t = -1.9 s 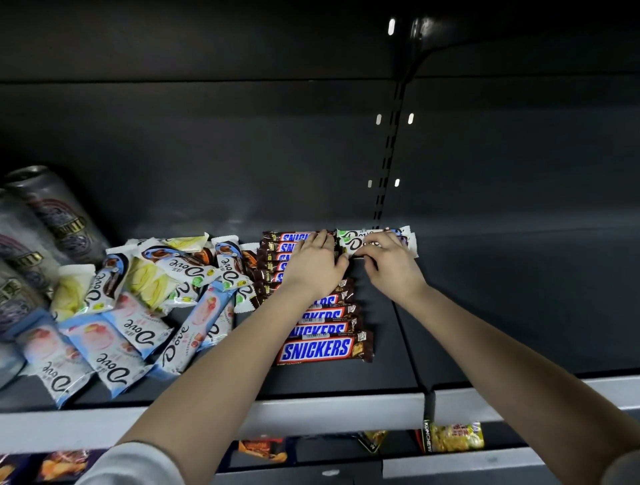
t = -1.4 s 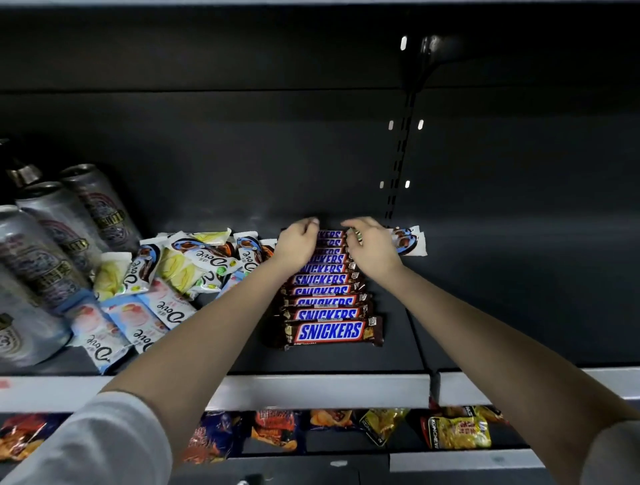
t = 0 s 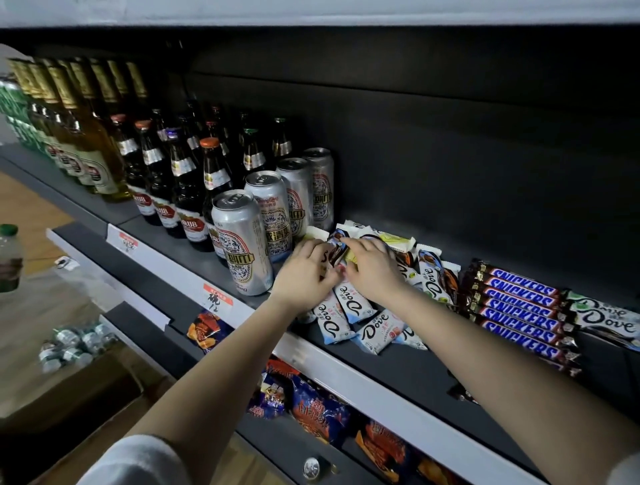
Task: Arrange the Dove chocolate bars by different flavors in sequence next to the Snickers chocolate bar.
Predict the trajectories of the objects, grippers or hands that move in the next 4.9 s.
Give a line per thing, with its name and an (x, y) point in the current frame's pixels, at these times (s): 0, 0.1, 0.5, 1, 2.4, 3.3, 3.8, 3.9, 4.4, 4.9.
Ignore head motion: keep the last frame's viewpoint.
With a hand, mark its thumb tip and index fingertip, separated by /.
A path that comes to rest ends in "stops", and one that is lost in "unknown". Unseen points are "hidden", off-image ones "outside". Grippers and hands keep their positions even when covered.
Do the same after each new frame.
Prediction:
white and brown Dove bar: (338, 248) (337, 253) (335, 257) (342, 261) (346, 248) (466, 255) (622, 313) outside outside (634, 343)
left hand: (339, 267)/(329, 245) (342, 268)/(328, 247) (343, 269)/(323, 253) (353, 284)/(336, 249) (323, 258)/(320, 233) (437, 265)/(440, 236) (573, 310)/(592, 280) (593, 323)/(616, 295) (606, 334)/(619, 331) (591, 325)/(594, 308)
right hand: (348, 259)/(342, 234) (349, 259)/(342, 237) (354, 260)/(345, 247) (358, 273)/(350, 251) (368, 261)/(366, 230) (503, 279)/(499, 247) outside outside outside outside

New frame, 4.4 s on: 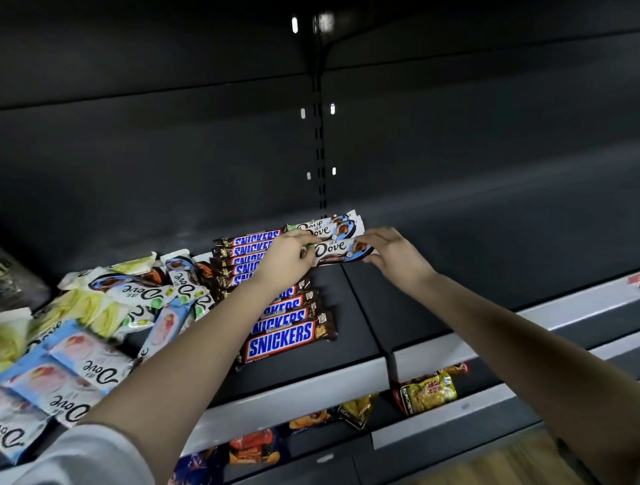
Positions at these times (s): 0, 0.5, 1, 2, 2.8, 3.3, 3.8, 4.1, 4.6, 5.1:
white and brown Dove bar: (338, 250) (329, 240) stops
white and brown Dove bar: (128, 290) (128, 290) (128, 290) (128, 290) (127, 289) (106, 292) (83, 267) (143, 274) (216, 235) (335, 228)
left hand: (311, 245)/(319, 238) (304, 244)/(304, 230) (306, 245)/(305, 228) (207, 262)/(211, 244) (101, 327)/(107, 309) (98, 312)/(100, 304) (70, 276)/(79, 255) (137, 267)/(130, 247) (205, 253)/(196, 221) (313, 240)/(314, 212)
right hand: (369, 256)/(360, 236) (357, 243)/(345, 225) (356, 242)/(345, 222) (239, 245)/(233, 233) (144, 302)/(137, 278) (128, 303)/(104, 269) (127, 278)/(87, 246) (181, 276)/(147, 243) (250, 244)/(237, 212) (361, 237)/(349, 214)

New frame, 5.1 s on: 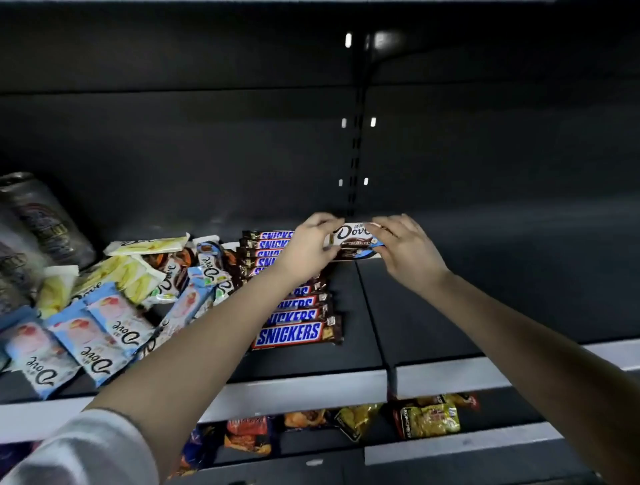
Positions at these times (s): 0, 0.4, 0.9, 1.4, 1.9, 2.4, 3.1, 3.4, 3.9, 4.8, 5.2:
white and brown Dove bar: (356, 236) (354, 257) (345, 255) (339, 255) stops
white and brown Dove bar: (210, 262) (210, 262) (210, 262) (210, 262) (210, 262) (203, 258) (193, 259) (181, 255) (130, 245) (206, 245) (299, 236)
left hand: (334, 245)/(339, 219) (335, 255)/(340, 241) (325, 254)/(329, 240) (292, 242)/(301, 232) (196, 267)/(206, 249) (173, 291)/(180, 270) (175, 289)/(179, 270) (177, 281)/(178, 270) (144, 254)/(156, 268) (208, 258)/(203, 229) (292, 249)/(294, 220)
right hand: (382, 249)/(373, 225) (373, 273)/(363, 253) (362, 262)/(356, 247) (334, 249)/(325, 234) (244, 248)/(233, 235) (199, 272)/(201, 254) (196, 273)/(188, 242) (198, 269)/(179, 231) (153, 273)/(144, 233) (246, 253)/(241, 226) (328, 251)/(325, 221)

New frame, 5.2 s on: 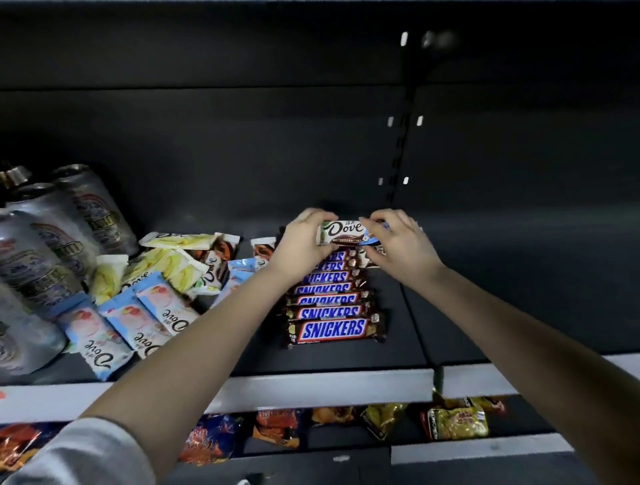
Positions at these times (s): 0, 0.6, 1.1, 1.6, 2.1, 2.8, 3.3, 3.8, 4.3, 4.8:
white and brown Dove bar: (349, 232) (396, 262) (389, 259) stops
blue and pink Dove bar: (165, 304) (165, 304) (165, 304) (165, 304) (165, 304) (165, 304) (156, 295) (185, 255) (279, 238) (392, 238)
left hand: (333, 245)/(335, 217) (381, 269)/(385, 247) (373, 265)/(371, 247) (325, 236)/(330, 233) (203, 266)/(212, 259) (103, 310)/(100, 291) (112, 314)/(111, 296) (173, 251)/(184, 268) (265, 228)/(272, 221) (375, 230)/(381, 223)
right hand: (368, 248)/(365, 219) (414, 276)/(407, 249) (406, 264)/(398, 241) (369, 248)/(358, 226) (269, 249)/(256, 233) (155, 296)/(150, 271) (167, 309)/(136, 280) (183, 252)/(177, 217) (294, 249)/(270, 219) (433, 268)/(415, 224)

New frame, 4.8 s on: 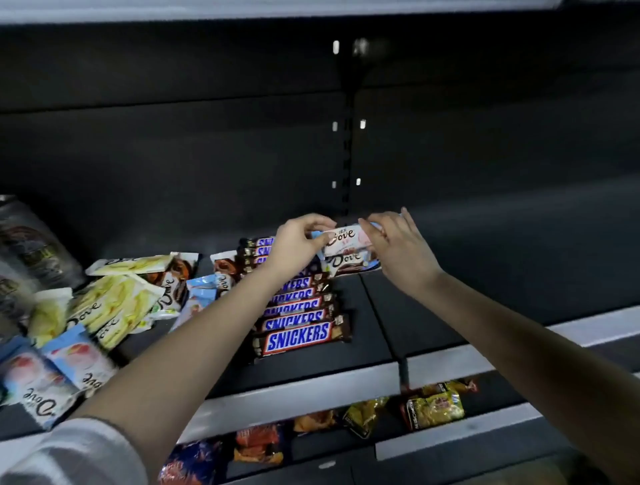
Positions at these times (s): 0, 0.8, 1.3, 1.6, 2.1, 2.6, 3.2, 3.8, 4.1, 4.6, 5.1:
blue and pink Dove bar: (350, 239) (434, 256) (410, 238) (401, 231) (391, 227) (391, 227) (399, 224) stops
blue and pink Dove bar: (193, 309) (193, 309) (193, 309) (193, 309) (193, 309) (193, 309) (193, 309) (193, 309) (193, 309) (193, 309) (185, 326)
left hand: (332, 233)/(337, 226) (395, 247)/(374, 224) (396, 244)/(369, 223) (395, 245)/(367, 223) (394, 242)/(364, 223) (394, 242)/(364, 223) (318, 232)/(307, 225) (158, 275)/(146, 263) (105, 316)/(93, 296) (129, 321)/(124, 313) (200, 340)/(175, 320)
right hand: (392, 263)/(369, 223) (465, 264)/(451, 241) (436, 246)/(421, 220) (429, 241)/(413, 212) (420, 234)/(403, 215) (417, 230)/(405, 221) (346, 226)/(335, 208) (183, 254)/(172, 239) (144, 283)/(127, 270) (146, 298)/(130, 295) (191, 298)/(173, 300)

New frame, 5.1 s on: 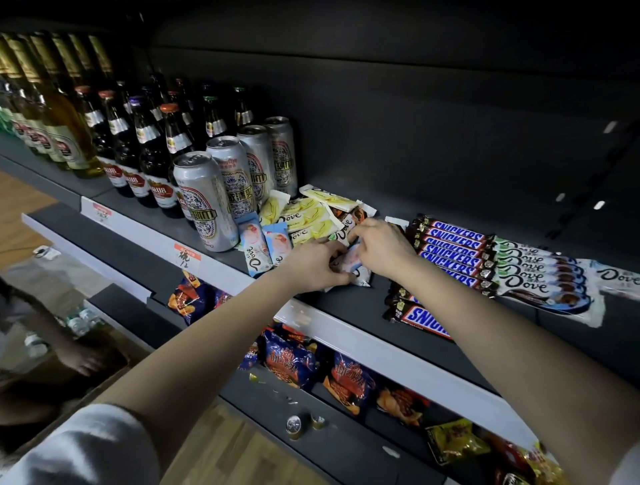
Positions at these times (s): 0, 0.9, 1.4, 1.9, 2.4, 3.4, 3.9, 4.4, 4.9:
blue and pink Dove bar: (348, 261) (399, 231) (543, 244) (620, 291) (592, 297) (575, 289) (626, 301) stops
left hand: (355, 278)/(341, 253) (404, 248)/(407, 208) (546, 255)/(554, 222) (635, 306)/outside (620, 307)/(624, 278) (602, 295)/(588, 275) (609, 264)/(586, 250) (404, 216)/(398, 211) (329, 228)/(315, 210)
right hand: (362, 242)/(348, 237) (416, 247)/(419, 211) (590, 269)/(609, 236) outside outside outside (634, 281)/(620, 266) (452, 232)/(443, 219) (364, 226)/(360, 205)

